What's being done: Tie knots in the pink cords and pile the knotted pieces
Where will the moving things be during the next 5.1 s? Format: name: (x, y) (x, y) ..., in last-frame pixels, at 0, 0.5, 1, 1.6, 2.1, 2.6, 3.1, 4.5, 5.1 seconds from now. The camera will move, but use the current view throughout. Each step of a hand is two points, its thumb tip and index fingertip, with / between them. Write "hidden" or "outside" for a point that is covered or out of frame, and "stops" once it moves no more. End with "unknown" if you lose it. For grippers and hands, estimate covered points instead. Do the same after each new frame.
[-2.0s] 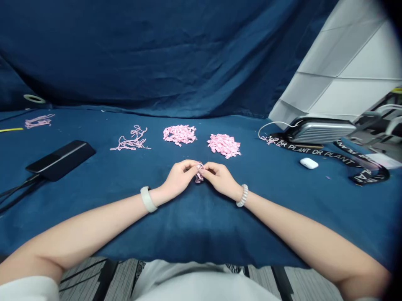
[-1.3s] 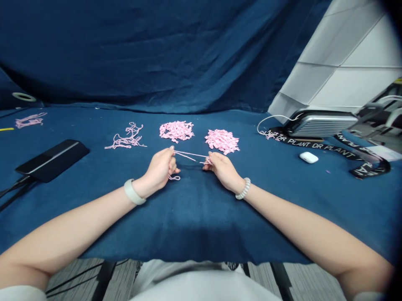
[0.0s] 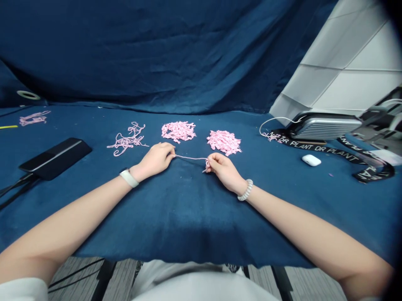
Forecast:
pink cord: (195, 159) (191, 147) (181, 150) (174, 148) (170, 162) (202, 156) (201, 175) (202, 172) (200, 176)
left hand: (176, 155)/(175, 157) (164, 138)/(167, 129) (158, 131)/(158, 127) (138, 121)/(138, 121) (149, 127)/(148, 127) (204, 155)/(201, 157) (203, 161)/(204, 163) (202, 161)/(199, 166) (202, 161)/(200, 168)
right hand: (206, 158)/(208, 163) (207, 160)/(208, 156) (200, 169)/(199, 162) (203, 166)/(200, 164) (204, 179)/(194, 167) (212, 150)/(209, 151) (207, 162)/(205, 157) (206, 164)/(203, 160) (199, 169)/(201, 174)

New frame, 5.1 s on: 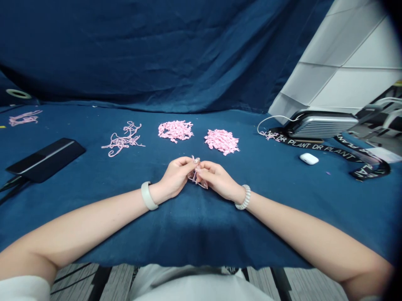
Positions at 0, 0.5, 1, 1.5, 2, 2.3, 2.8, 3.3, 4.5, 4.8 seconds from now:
left hand: (199, 161)/(197, 168) (200, 161)/(198, 168) (200, 162)/(199, 167) (201, 163)/(203, 166) (201, 164)/(199, 170) (202, 162)/(199, 166) (201, 161)/(202, 165) (204, 170)/(204, 175) (199, 161)/(200, 167) (188, 147)/(189, 151)
right hand: (196, 170)/(198, 175) (193, 173)/(196, 184) (194, 174)/(195, 186) (196, 172)/(199, 186) (195, 173)/(198, 187) (195, 172)/(198, 185) (195, 172)/(197, 185) (206, 162)/(203, 162) (206, 159)/(201, 164) (192, 180)/(194, 188)

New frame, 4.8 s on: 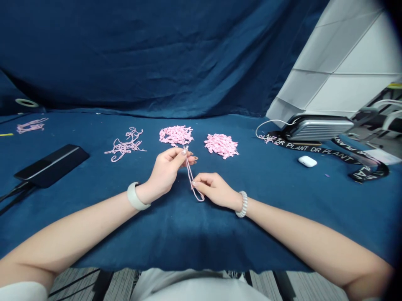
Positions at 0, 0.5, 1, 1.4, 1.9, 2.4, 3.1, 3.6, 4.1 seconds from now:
pink cord: (191, 176) (182, 175) (186, 171) (196, 169) (197, 176) (197, 177) (197, 179) (192, 186) (193, 187)
left hand: (188, 152)/(188, 155) (179, 147)/(180, 148) (178, 142)/(176, 146) (189, 151)/(186, 158) (196, 162)/(194, 168) (197, 164)/(196, 169) (201, 169)/(199, 174) (203, 172)/(199, 178) (206, 174)/(199, 182)
right hand: (192, 183)/(195, 191) (194, 184)/(194, 191) (194, 188)/(200, 191) (207, 169)/(213, 177) (204, 169)/(207, 173) (202, 168)/(203, 164) (202, 166)/(206, 172) (202, 169)/(201, 171) (199, 170)/(202, 176)

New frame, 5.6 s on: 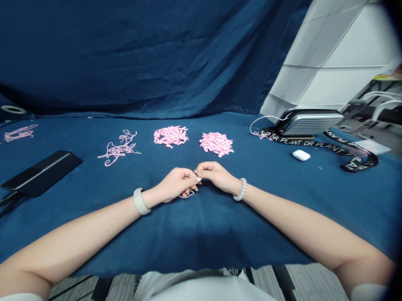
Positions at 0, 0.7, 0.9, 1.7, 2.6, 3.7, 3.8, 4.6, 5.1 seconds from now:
pink cord: (191, 190) (191, 190) (192, 190) (192, 189) (203, 167) (195, 178) stops
left hand: (202, 178)/(196, 187) (202, 178)/(196, 186) (202, 178)/(196, 186) (202, 177)/(195, 186) (200, 174)/(198, 178) (196, 168)/(197, 176) (197, 169)/(199, 175) (196, 171)/(196, 175) (194, 167)/(191, 174)
right hand: (195, 174)/(200, 179) (197, 173)/(201, 178) (196, 171)/(202, 177) (198, 180)/(194, 177) (213, 144)/(219, 149) (192, 170)/(197, 174) (194, 168)/(199, 173) (197, 164)/(200, 169) (198, 166)/(200, 170)

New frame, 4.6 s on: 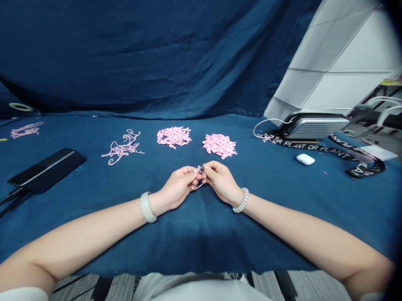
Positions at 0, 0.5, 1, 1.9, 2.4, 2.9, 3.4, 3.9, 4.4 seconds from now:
left hand: (200, 172)/(199, 176) (198, 168)/(195, 175) (200, 169)/(197, 174) (203, 175)/(198, 180) (203, 178)/(199, 182) (202, 174)/(199, 181) (204, 175)/(201, 184) (205, 179)/(201, 184) (207, 182)/(204, 187)
right hand: (202, 165)/(204, 170) (202, 167)/(204, 171) (200, 171)/(199, 173) (200, 176)/(199, 176) (198, 179)/(191, 174) (199, 174)/(197, 178) (200, 172)/(201, 176) (204, 163)/(207, 177) (198, 174)/(209, 183)

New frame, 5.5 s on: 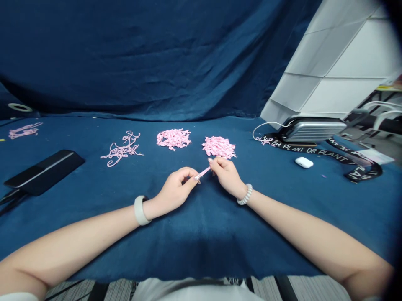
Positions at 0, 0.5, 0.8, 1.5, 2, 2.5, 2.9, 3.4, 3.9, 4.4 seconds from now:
pink cord: (203, 172) (199, 175) (197, 169) (201, 174) (202, 181) (203, 186) (202, 187) (200, 183) (197, 178) (196, 178)
left hand: (200, 176)/(199, 184) (200, 173)/(201, 177) (197, 174)/(201, 174) (201, 171)/(201, 173) (205, 183)/(202, 187) (206, 187)/(199, 188) (205, 187)/(200, 188) (202, 181)/(197, 182) (198, 176)/(193, 177) (199, 176)/(191, 179)
right hand: (209, 160)/(214, 172) (200, 173)/(208, 182) (200, 173)/(207, 182) (204, 166)/(208, 176) (202, 173)/(206, 181) (200, 171)/(205, 178) (197, 179)/(202, 189) (199, 177)/(202, 184) (201, 175)/(200, 181) (202, 180)/(199, 182)

